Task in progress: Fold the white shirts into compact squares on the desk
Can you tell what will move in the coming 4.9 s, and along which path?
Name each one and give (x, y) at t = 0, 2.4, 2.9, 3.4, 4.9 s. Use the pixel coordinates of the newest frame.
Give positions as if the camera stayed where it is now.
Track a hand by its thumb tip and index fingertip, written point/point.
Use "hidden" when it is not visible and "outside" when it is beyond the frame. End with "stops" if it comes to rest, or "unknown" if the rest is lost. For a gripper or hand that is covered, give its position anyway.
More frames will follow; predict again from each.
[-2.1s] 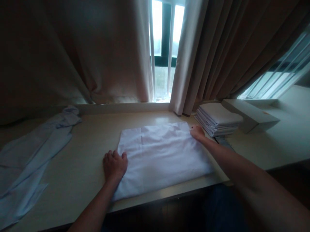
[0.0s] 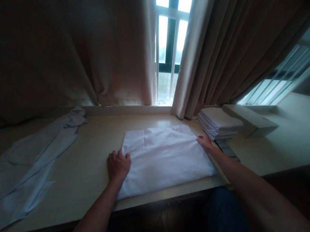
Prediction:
white shirt: (163, 158) (168, 174) (160, 176) (154, 155) (165, 167)
left hand: (128, 154)/(121, 152) (95, 196)/(104, 184) unknown

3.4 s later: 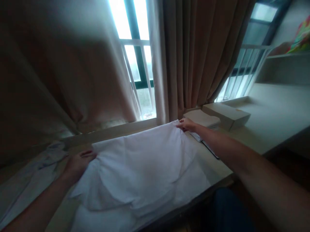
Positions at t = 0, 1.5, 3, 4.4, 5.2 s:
white shirt: (140, 174) (154, 184) (152, 185) stops
left hand: (103, 152)/(97, 155) (103, 230)/(94, 228) (161, 215)/(164, 214) (167, 225)/(168, 209) (165, 218)/(169, 205)
right hand: (175, 126)/(177, 125) (208, 174)/(208, 166) (168, 196)/(170, 198) (178, 224)/(168, 212) (214, 180)/(210, 174)

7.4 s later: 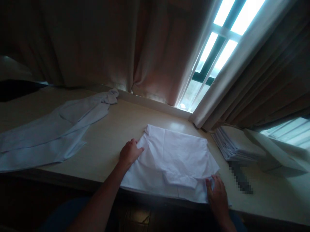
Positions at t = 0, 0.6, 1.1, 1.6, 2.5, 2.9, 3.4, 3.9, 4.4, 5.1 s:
left hand: (143, 148)/(136, 143) (144, 145)/(144, 142) unknown
right hand: (207, 182)/(212, 176) (206, 181)/(209, 177) (205, 181)/(209, 177) (205, 181)/(208, 177) (205, 181)/(208, 177) (206, 182)/(209, 177) (194, 174)/(196, 166) (146, 152)/(148, 143) stops

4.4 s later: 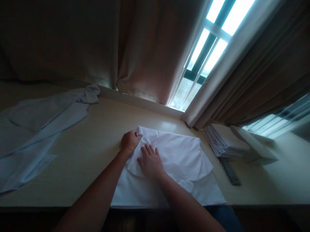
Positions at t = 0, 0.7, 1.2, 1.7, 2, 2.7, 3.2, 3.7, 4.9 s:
right hand: (138, 159)/(142, 147) (139, 158)/(143, 147) (141, 158)/(144, 147) (140, 159)/(143, 147) (144, 150)/(145, 144) (136, 137)/(139, 130) (138, 143)/(138, 136) (136, 140)/(137, 134) unknown

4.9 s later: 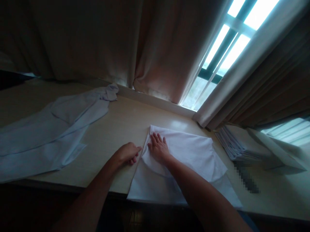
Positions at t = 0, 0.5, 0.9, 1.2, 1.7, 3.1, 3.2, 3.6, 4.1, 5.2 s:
white shirt: (181, 167) (180, 167) (180, 166) (180, 166) (179, 167) (176, 166) (182, 167) (189, 164) stops
left hand: (145, 148)/(138, 157) (145, 160)/(139, 162) (147, 159)/(144, 160) (146, 163)/(146, 161) (142, 164)/(137, 161) (187, 170)/(185, 162) (197, 186)/(200, 174) (183, 181)/(190, 170) stops

